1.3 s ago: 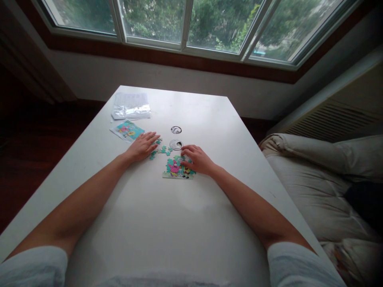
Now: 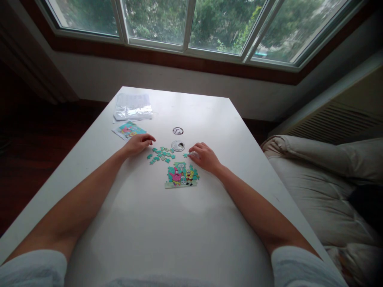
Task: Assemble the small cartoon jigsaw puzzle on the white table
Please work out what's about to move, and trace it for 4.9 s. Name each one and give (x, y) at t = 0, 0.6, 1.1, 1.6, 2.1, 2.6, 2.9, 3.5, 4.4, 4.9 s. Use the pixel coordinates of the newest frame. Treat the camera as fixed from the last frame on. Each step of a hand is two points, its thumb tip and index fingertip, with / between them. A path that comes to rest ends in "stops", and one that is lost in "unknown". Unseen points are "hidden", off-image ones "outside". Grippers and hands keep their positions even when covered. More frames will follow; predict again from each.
left hand: (152, 143)/(155, 142) (154, 145)/(157, 145) (157, 156)/(154, 153) (156, 156)/(154, 154) (156, 147)/(156, 148) (156, 146)/(159, 145) (157, 148)/(162, 147) (158, 151)/(164, 149) (149, 160)/(144, 158) (150, 153)/(142, 155)
right hand: (189, 155)/(189, 154) (201, 150)/(204, 152) (195, 150)/(195, 153) (202, 150)/(203, 153) (198, 151)/(194, 150) (196, 151)/(192, 151) (193, 155)/(189, 153) (190, 159)/(186, 156) (179, 170)/(174, 162) (177, 173)/(171, 164)

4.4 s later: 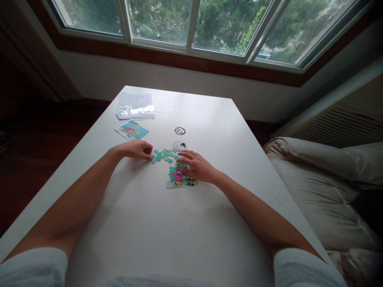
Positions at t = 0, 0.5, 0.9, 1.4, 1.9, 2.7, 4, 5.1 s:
teal puzzle piece: hidden hidden hidden hidden hidden (185, 156) (188, 157) (192, 167)
left hand: (151, 159)/(146, 158) (153, 153)/(145, 155) (154, 148)/(151, 151) (159, 149)/(164, 152) (161, 151)/(171, 151) (166, 155)/(171, 154) (167, 159)/(169, 157) (177, 180)/(182, 177)
right hand: (181, 171)/(176, 163) (179, 174)/(173, 164) (181, 171)/(176, 163) (182, 167)/(178, 162) (181, 169)/(176, 161) (187, 158)/(184, 157) (187, 159)/(188, 159) (195, 170)/(194, 169)

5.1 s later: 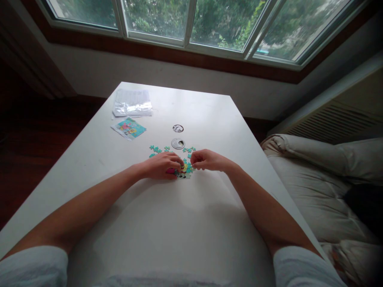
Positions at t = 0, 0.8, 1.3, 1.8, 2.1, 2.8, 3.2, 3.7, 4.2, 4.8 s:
partly assembled cartoon jigsaw puzzle: (178, 170) (180, 170) (179, 170) (179, 170) (188, 175) (189, 175) (190, 176) (188, 177) (188, 178) (185, 174)
teal puzzle piece: (191, 164) (189, 169) (189, 171) (190, 174) hidden hidden hidden hidden hidden hidden
left hand: (176, 177)/(181, 174) (177, 175)/(183, 173) (177, 174)/(183, 173) (176, 176)/(183, 174) (185, 188)/(195, 179) (186, 187)/(196, 181) (188, 187)/(198, 186) (194, 206)/(198, 200) (192, 209)/(195, 197) (189, 209)/(194, 191)
right hand: (194, 167)/(193, 166) (195, 171)/(193, 171) (194, 172)/(195, 171) (194, 166)/(198, 166) (199, 150)/(199, 150) (197, 156)/(194, 154) stops

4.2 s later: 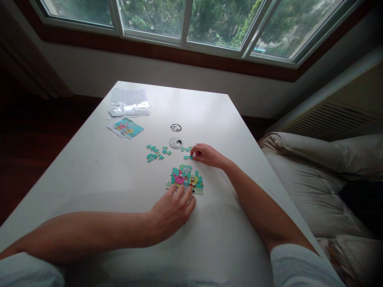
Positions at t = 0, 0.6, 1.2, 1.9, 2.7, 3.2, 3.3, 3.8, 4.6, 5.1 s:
partly assembled cartoon jigsaw puzzle: (186, 179) (183, 174) (187, 174) (189, 180) (189, 182) (188, 181) (187, 181) (182, 176) (175, 177) (175, 177)
teal puzzle piece: (191, 157) (192, 155) (193, 153) (174, 172) (174, 173) (173, 173) hidden hidden hidden hidden
left hand: (190, 211)/(193, 199) (187, 211)/(191, 193) (186, 214)/(190, 192) (184, 213)/(187, 192) (184, 215)/(186, 194) (182, 218)/(182, 199) (181, 217)/(182, 198) (178, 215)/(178, 200) (158, 154)/(156, 155) (160, 155)/(161, 155)
right hand: (194, 158)/(192, 157) (193, 157)/(192, 156) (195, 154)/(192, 152) (175, 172)/(175, 172) (172, 175)/(174, 173) (174, 172)/(174, 171) (174, 173)/(173, 169) (194, 149)/(193, 149) (192, 152)/(190, 154) (193, 153)/(190, 154)

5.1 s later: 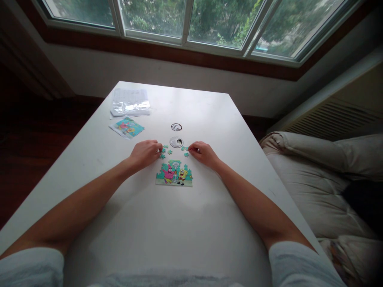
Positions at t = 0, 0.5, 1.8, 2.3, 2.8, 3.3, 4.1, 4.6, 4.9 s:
partly assembled cartoon jigsaw puzzle: (174, 174) (174, 174) (172, 167) (168, 161) (168, 162) (169, 162) (171, 172) stops
teal puzzle piece: (189, 149) (189, 149) (187, 158) (183, 163) (182, 165) (183, 164) hidden hidden hidden
left hand: (160, 152)/(160, 153) (160, 153)/(159, 152) (177, 179)/(179, 174) (174, 176)/(177, 169) (173, 175)/(178, 169) (175, 178)/(182, 167) (174, 165)/(172, 162) (151, 161)/(150, 162) (153, 153)/(152, 156)
right hand: (192, 151)/(189, 152) (191, 152)/(189, 152) (186, 159)/(190, 159) (183, 164)/(187, 163) (185, 165)/(187, 167) (186, 165)/(188, 166) (189, 156)/(186, 153) (189, 156)/(188, 155) (188, 157)/(190, 156)

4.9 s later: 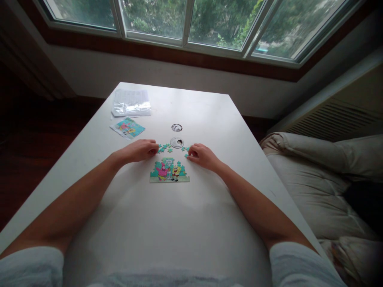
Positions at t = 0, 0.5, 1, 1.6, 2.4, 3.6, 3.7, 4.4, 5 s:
teal puzzle piece: hidden hidden hidden hidden hidden (172, 151) (174, 153) (184, 165) (183, 169)
left hand: (154, 153)/(153, 156) (153, 147)/(151, 148) (156, 140)/(159, 139) (154, 136)/(160, 135) (161, 152)/(165, 150) (173, 153)/(170, 150) (175, 155)/(172, 153) (179, 166)/(178, 166) (175, 176)/(179, 173)
right hand: (188, 157)/(190, 156) (195, 152)/(193, 153) (194, 148)/(190, 146) (184, 155)/(181, 149) (185, 156)/(181, 150) (181, 154)/(180, 152) (179, 155)/(179, 154) (184, 166)/(186, 166) (185, 171)/(187, 171)

